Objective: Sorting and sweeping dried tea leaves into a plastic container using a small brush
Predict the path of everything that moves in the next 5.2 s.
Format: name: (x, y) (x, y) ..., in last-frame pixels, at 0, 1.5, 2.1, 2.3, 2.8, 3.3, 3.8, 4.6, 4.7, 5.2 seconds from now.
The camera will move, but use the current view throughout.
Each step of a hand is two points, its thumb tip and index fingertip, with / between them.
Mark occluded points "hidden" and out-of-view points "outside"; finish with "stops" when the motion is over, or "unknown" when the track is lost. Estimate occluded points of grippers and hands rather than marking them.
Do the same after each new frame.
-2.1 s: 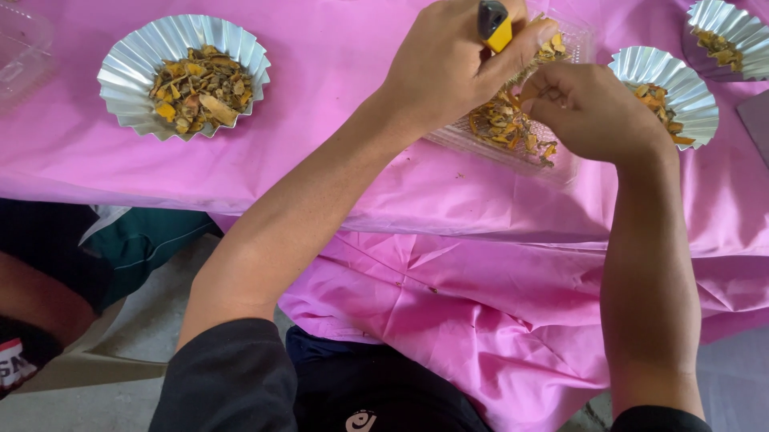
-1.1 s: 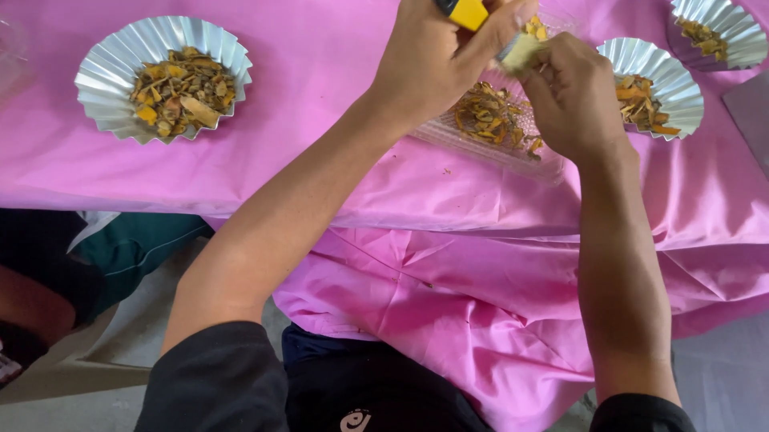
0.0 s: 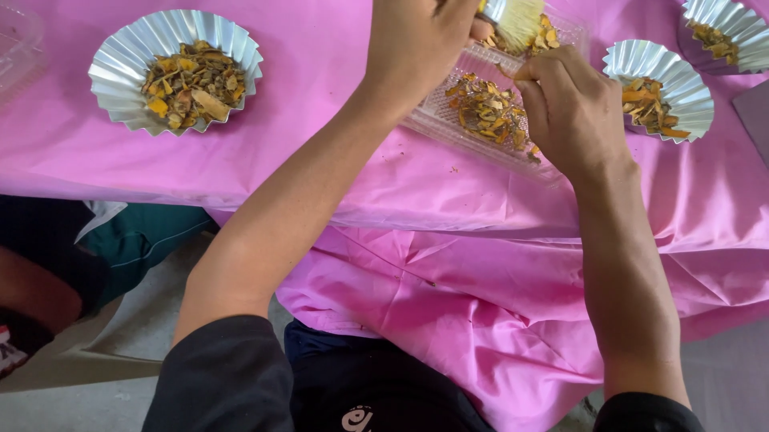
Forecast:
small brush with yellow and black handle: (502, 12) (481, 22) (472, 14) (491, 36) (499, 49) (487, 38) (480, 33) (505, 63) (489, 43) (481, 20)
left hand: outside/(456, 20) (513, 9)/(467, 62) outside/(481, 39) (543, 23)/(503, 47) (538, 37)/(493, 51) (540, 24)/(502, 47) (534, 23)/(508, 43) (543, 47)/(521, 54) (533, 19)/(496, 52) (539, 10)/(503, 58)
right hand: (531, 70)/(527, 80) (528, 136)/(515, 135) (539, 58)/(536, 52) (553, 58)/(546, 59) (561, 52)/(553, 50) (556, 67)/(558, 56) (550, 66)/(555, 48) (556, 61)/(547, 45) (555, 63)/(552, 42) (560, 65)/(564, 46)

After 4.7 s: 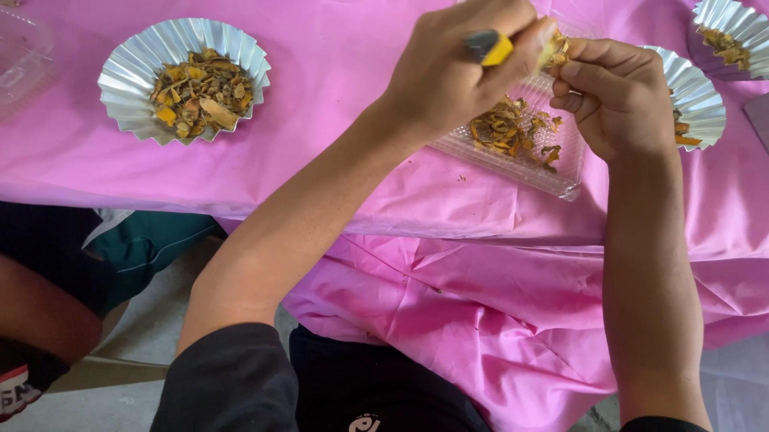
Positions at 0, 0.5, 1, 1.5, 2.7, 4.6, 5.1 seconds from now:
small brush with yellow and black handle: (501, 50) (493, 28) (511, 52) (513, 48) (494, 36) (528, 115) (527, 108)
left hand: (546, 27)/(508, 60) (553, 19)/(515, 66) (558, 38)/(530, 53) (555, 27)/(525, 47) (552, 22)/(511, 62) (569, 93)/(532, 95) (564, 87)/(539, 94)
right hand: (566, 68)/(562, 48) (571, 70)/(574, 52) (636, 89)/(644, 73) (582, 146)/(565, 159) (575, 76)/(562, 68) (404, 130)/(400, 151) unknown

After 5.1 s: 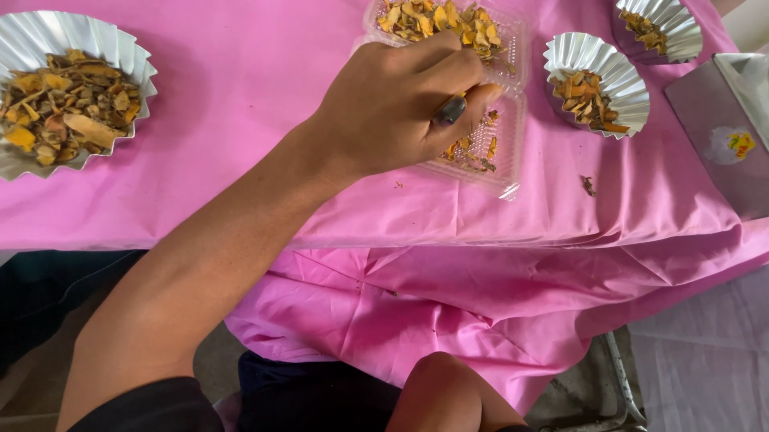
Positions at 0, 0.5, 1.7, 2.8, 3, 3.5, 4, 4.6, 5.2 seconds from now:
small brush with yellow and black handle: (453, 109) (454, 102) (454, 87) (432, 52) (437, 53) (431, 60) (442, 61) (419, 47) (405, 28)
left hand: (488, 86)/(465, 93) (489, 86)/(463, 89) (491, 76)/(469, 85) (465, 26)/(425, 60) (469, 31)/(429, 59) (464, 35)/(439, 59) (472, 43)/(445, 51) (454, 13)/(412, 58) (448, 2)/(415, 56)

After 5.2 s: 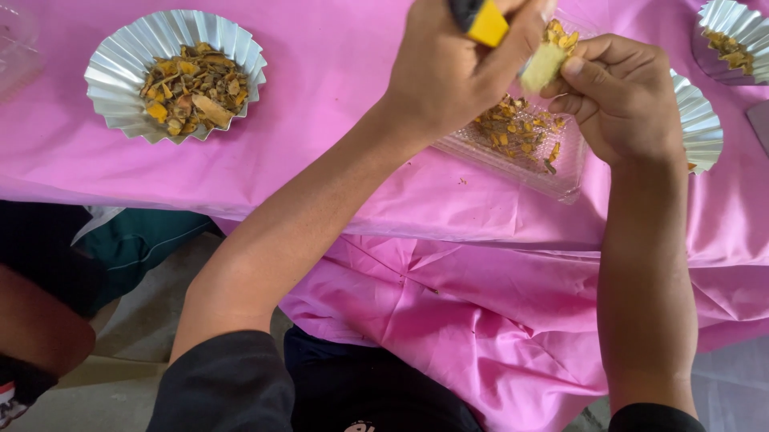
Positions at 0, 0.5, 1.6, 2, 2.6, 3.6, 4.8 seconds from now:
left hand: (539, 8)/(500, 56) (554, 19)/(496, 66) (546, 4)/(491, 51) (547, 3)/(500, 49) (549, 8)/(500, 48) (517, 10)/(485, 35) (520, 19)/(481, 50)
right hand: (568, 63)/(566, 59) (565, 65)/(564, 58) (566, 116)/(556, 113) (544, 116)/(571, 129) (579, 118)/(561, 117) (498, 116)/(470, 122) (571, 115)/(565, 109)

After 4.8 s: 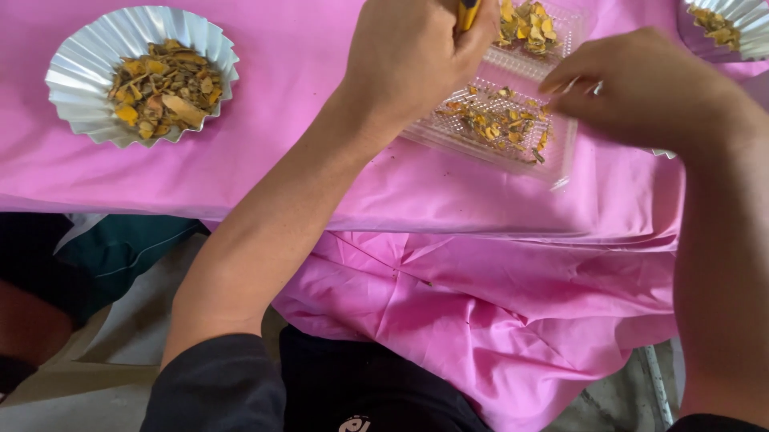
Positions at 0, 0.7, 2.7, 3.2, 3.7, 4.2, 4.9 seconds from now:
small brush with yellow and black handle: (469, 16) (470, 16) (458, 27) (493, 48) (485, 22) (478, 24) (487, 33)
orange dried leaf piece: hidden hidden (595, 52) (564, 66) hidden hidden hidden
left hand: (493, 1)/(455, 36) outside/(466, 14) outside/(488, 44) (539, 34)/(499, 61) (516, 7)/(484, 54) (519, 1)/(489, 43) (520, 7)/(496, 27)
right hand: (554, 99)/(548, 93) (472, 101)/(503, 105) (605, 55)/(604, 58) (576, 56)/(568, 68) (662, 63)/(657, 63) (655, 92)/(677, 57) (479, 101)/(478, 108)

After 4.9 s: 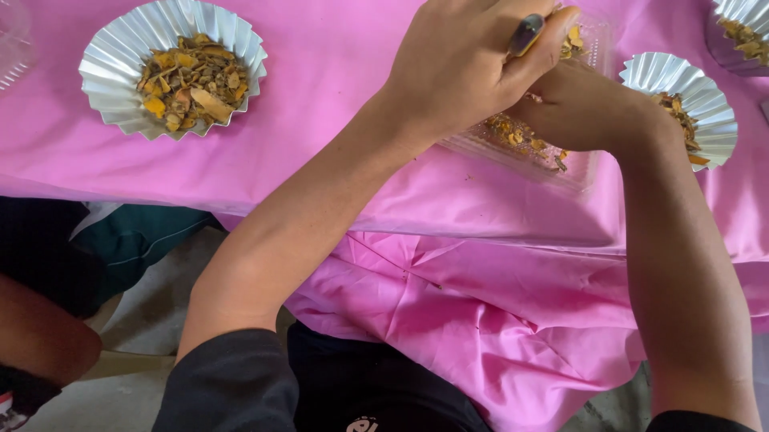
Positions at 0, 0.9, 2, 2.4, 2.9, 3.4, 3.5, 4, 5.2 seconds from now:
small brush with yellow and black handle: (526, 38) (525, 39) (513, 41) (541, 63) (529, 44) (520, 34) (530, 47) (536, 59) (532, 43)
left hand: (565, 14)/(536, 33) (563, 15)/(530, 35) (566, 21)/(520, 60) (586, 49)/(532, 73) (550, 36)/(525, 52) (555, 28)/(524, 52) (563, 40)/(538, 49) (572, 55)/(549, 62) (572, 38)/(525, 62)
right hand: (505, 106)/(502, 113) (549, 122)/(530, 123) (584, 93)/(576, 91) (685, 102)/(686, 97) (568, 156)/(552, 112) (555, 142)/(528, 100) (549, 141)/(537, 116) (523, 132)/(526, 123) (691, 123)/(715, 87)

